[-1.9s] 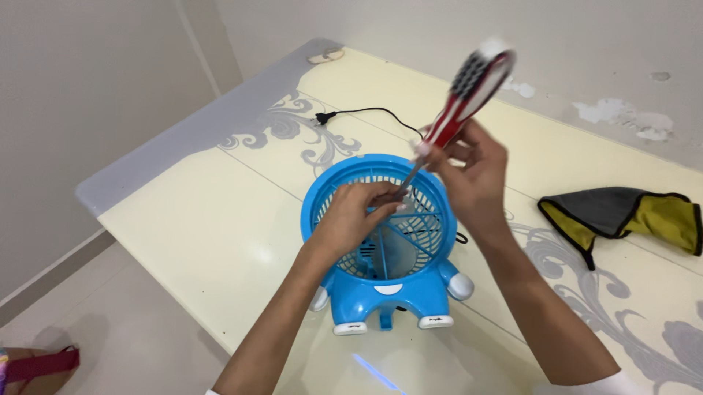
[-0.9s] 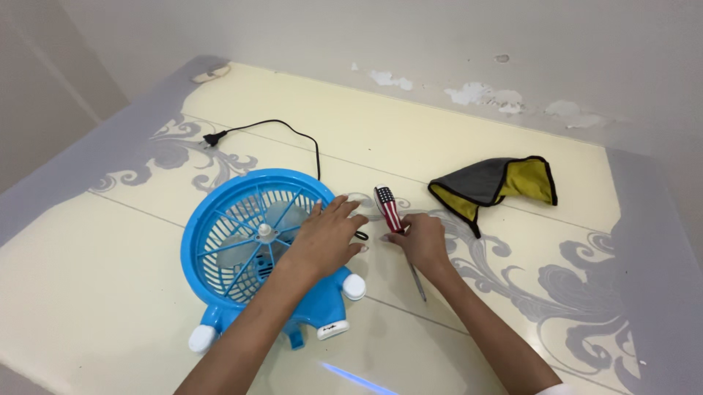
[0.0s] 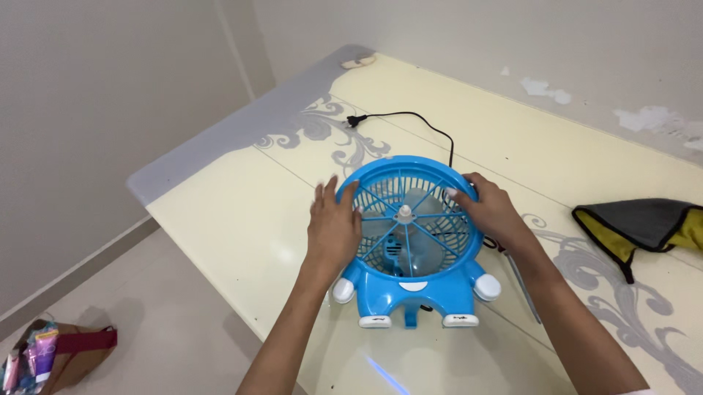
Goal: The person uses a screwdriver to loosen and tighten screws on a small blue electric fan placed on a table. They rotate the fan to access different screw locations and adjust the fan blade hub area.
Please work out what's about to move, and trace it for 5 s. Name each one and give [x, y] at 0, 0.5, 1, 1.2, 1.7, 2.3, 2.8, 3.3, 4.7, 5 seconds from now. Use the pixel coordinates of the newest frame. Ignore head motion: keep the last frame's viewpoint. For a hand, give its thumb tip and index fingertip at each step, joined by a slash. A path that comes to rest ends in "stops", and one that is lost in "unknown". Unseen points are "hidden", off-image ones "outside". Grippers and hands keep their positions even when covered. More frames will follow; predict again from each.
small blue electric fan: [409, 234] [408, 200] [406, 180] [400, 181] [399, 176] [402, 178] [395, 170] [393, 179] [369, 175] [370, 168]
left hand: [358, 210]/[353, 179] [336, 176]/[331, 144] [345, 150]/[336, 102] [373, 143]/[339, 113] [414, 162]/[386, 123] [389, 171]/[393, 139] [359, 147]/[362, 127] [332, 123]/[349, 113] [348, 158]/[325, 121] [345, 149]/[326, 116]
right hand: [449, 190]/[459, 181] [467, 162]/[474, 140] [456, 187]/[484, 162] [446, 208]/[471, 178] [425, 207]/[450, 167] [411, 239]/[437, 137] [405, 200]/[440, 134] [451, 140]/[445, 127] [393, 148]/[391, 143] [400, 188]/[404, 165]

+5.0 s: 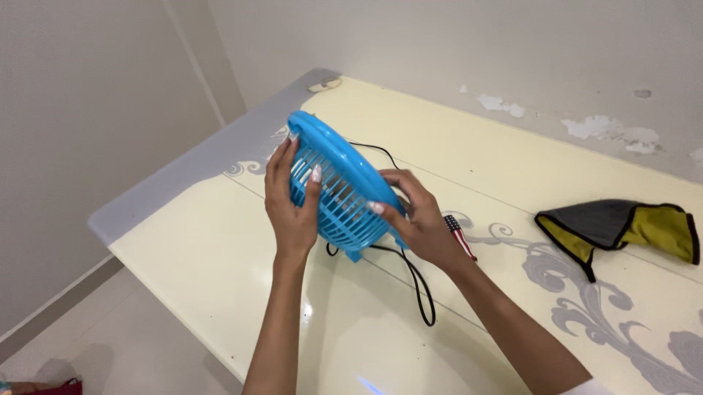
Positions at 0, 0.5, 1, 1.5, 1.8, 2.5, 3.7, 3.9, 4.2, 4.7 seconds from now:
small blue electric fan: [342, 189] [370, 159] [390, 176] [375, 181] [375, 181] [373, 186] [378, 159] [376, 154] [375, 163] [379, 186]
left hand: [315, 172]/[295, 141] [312, 186]/[297, 160] [347, 202]/[337, 184] [296, 197]/[309, 190] [305, 188]/[325, 194] [301, 188]/[322, 191] [357, 202]/[335, 180] [376, 204]/[353, 183] [409, 220]/[400, 196] [315, 191]/[285, 173]
right hand: [372, 207]/[375, 184] [422, 153]/[413, 147] [455, 164]/[433, 163] [453, 161]/[420, 162] [444, 147]/[423, 143] [440, 156]/[423, 157] [391, 218]/[410, 168] [395, 203]/[426, 152] [389, 188]/[438, 137] [431, 189]/[431, 153]

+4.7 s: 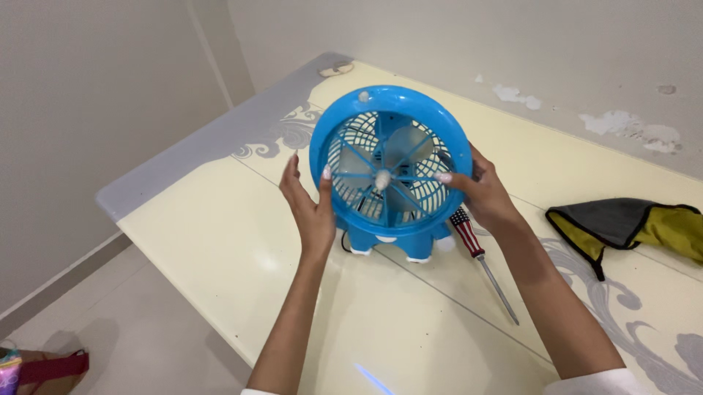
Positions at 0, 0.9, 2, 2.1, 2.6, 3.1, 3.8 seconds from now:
small blue electric fan: [390, 172] [405, 180] [385, 212] [384, 212] [381, 207] [381, 192] [369, 166]
left hand: [327, 174]/[297, 155] [313, 166]/[331, 160] [309, 182]/[313, 182] [310, 180]/[318, 182] [321, 192]/[308, 166] [323, 198]/[310, 183] [293, 148]/[288, 141]
right hand: [443, 177]/[444, 140] [466, 144]/[467, 160] [436, 172]/[442, 188] [433, 171]/[440, 185] [442, 201]/[441, 222] [417, 201]/[431, 176] [380, 190]/[383, 128]

